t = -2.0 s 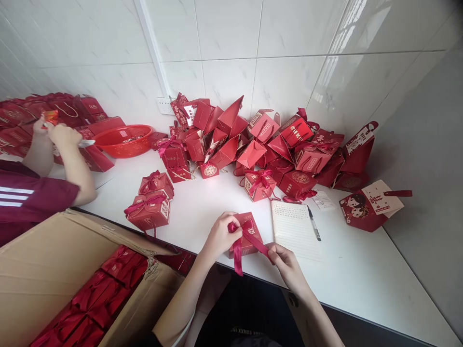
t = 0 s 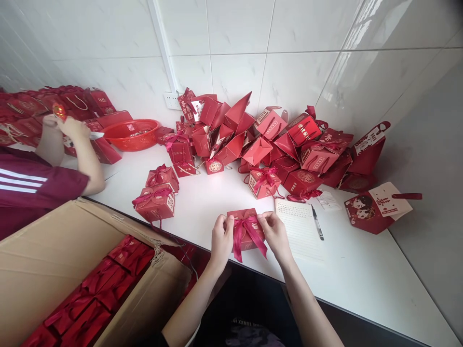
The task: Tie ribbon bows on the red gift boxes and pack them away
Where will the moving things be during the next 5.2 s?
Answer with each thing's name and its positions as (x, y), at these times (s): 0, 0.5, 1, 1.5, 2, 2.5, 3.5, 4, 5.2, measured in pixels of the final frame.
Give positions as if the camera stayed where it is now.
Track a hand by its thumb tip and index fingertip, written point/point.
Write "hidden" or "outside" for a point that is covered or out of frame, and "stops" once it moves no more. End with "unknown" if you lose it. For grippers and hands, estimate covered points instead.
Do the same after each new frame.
left hand: (233, 216)/(229, 229) (230, 216)/(227, 227) (243, 226)/(245, 227) (242, 226)/(246, 228) (245, 227)/(248, 229) (248, 228)/(249, 231) (235, 217)/(233, 215) (236, 216)/(235, 227) (237, 214)/(233, 229)
right hand: (259, 214)/(261, 221) (247, 249)/(236, 242) (248, 250)/(240, 248) (248, 254)/(243, 262) (249, 261)/(248, 270) (246, 265)/(239, 270) (277, 220)/(274, 228) (256, 215)/(261, 224) (238, 260)/(239, 236)

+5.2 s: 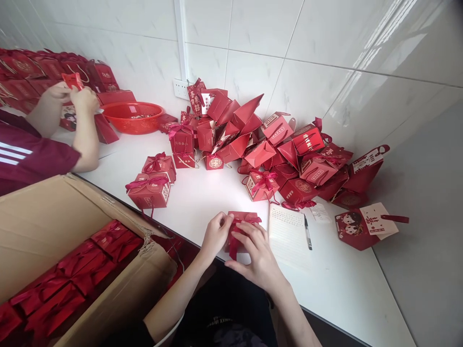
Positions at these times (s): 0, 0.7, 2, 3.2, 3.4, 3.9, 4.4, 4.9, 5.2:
left hand: (233, 214)/(226, 227) (240, 219)/(240, 220) (243, 225)/(243, 228) (244, 224)/(245, 228) (244, 223)/(245, 228) (246, 223)/(247, 223) (236, 215)/(231, 225) (233, 215)/(228, 226) (233, 215)/(227, 227)
right hand: (229, 259)/(232, 236) (243, 253)/(235, 245) (259, 252)/(262, 269) (230, 263)/(227, 278) (227, 264)/(227, 280) (251, 248)/(254, 265) (250, 216)/(256, 229) (261, 222)/(261, 232) (264, 222)/(262, 234)

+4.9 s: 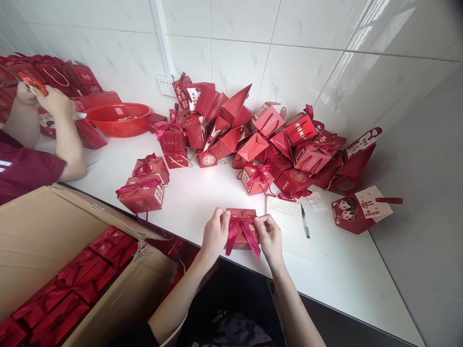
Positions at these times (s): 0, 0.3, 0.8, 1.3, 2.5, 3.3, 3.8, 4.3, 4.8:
red gift box with ribbon bow: (242, 228) (243, 228) (243, 228) (244, 228) (252, 227) (272, 221) (277, 221) (273, 222) (268, 228)
left hand: (228, 211)/(224, 224) (228, 212)/(223, 224) (232, 212)/(224, 225) (230, 209)/(226, 218) (227, 224)/(237, 216) (282, 267)/(294, 279) (285, 287)/(293, 275) (263, 243)/(278, 244) (253, 234)/(257, 210)
right hand: (256, 216)/(257, 226) (259, 216)/(259, 228) (236, 250)/(226, 236) (240, 262)/(235, 263) (251, 244)/(277, 207) (262, 242)/(317, 216) (263, 249)/(345, 234) (262, 247)/(305, 230) (262, 251)/(271, 235)

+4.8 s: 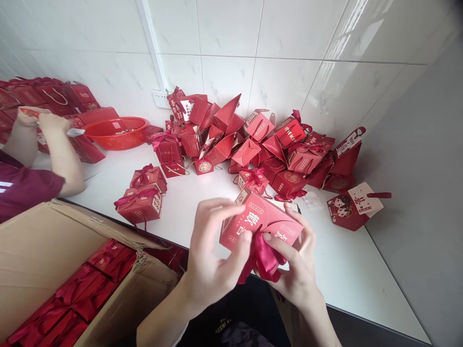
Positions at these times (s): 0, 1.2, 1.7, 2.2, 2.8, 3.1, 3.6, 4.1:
red gift box with ribbon bow: (260, 229) (263, 226) (266, 235) (263, 237) (229, 205) (203, 191) (163, 221) (143, 242)
left hand: (244, 235)/(246, 212) (261, 255)/(270, 261) (269, 273)/(276, 290) (262, 280)/(277, 297) (165, 229)/(162, 236) (92, 321)/(95, 315) outside (134, 294)/(111, 203)
right hand: (256, 252)/(262, 235) (254, 253)/(299, 217) (258, 263)/(321, 232) (259, 264)/(317, 234) (243, 225)/(245, 173) (228, 172)/(199, 185) (180, 196)/(150, 216) (173, 209)/(149, 215)

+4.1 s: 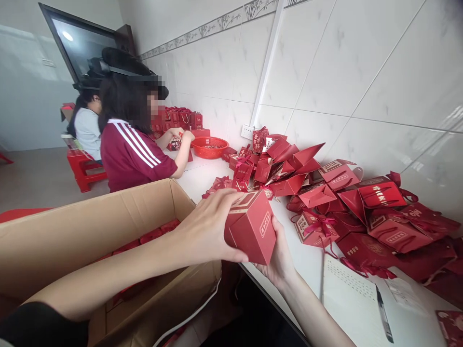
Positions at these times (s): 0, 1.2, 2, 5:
red gift box with ribbon bow: (250, 227) (258, 206) (271, 211) hidden
left hand: (252, 257)/(246, 193) (230, 219)/(223, 229) (256, 230)/(257, 233) (180, 224)/(180, 221)
right hand: (270, 214)/(247, 210) (258, 226)/(280, 193) (264, 235)/(304, 203) (299, 287)/(297, 282)

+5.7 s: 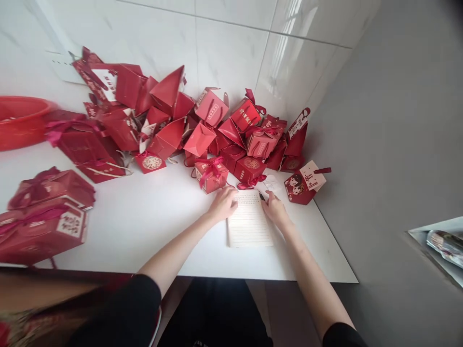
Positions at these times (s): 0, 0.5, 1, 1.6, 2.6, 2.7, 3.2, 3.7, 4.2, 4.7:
red gift box with bow and cord handle: (211, 174) (211, 174) (211, 174) (211, 174) (211, 174) (211, 174) (209, 174) (210, 179) (197, 237) (192, 237)
black and clear pen: (263, 199) (280, 191) (280, 196) (279, 197) (266, 210) stops
left hand: (236, 203)/(240, 196) (236, 202)/(237, 194) (236, 202)/(238, 194) (236, 202)/(238, 194) (234, 203)/(237, 195) (233, 203)/(236, 195) (215, 228)/(222, 220) (199, 246)/(206, 236) (144, 250)/(152, 248) (181, 260)/(178, 277)
right hand: (264, 201)/(263, 192) (267, 188)/(269, 192) (259, 194)/(265, 203) (259, 198)/(265, 205) (275, 191)/(272, 185) (274, 193)/(273, 186) (203, 183)/(215, 166) (211, 184)/(217, 173) (217, 255)/(206, 213) (184, 277)/(178, 258)

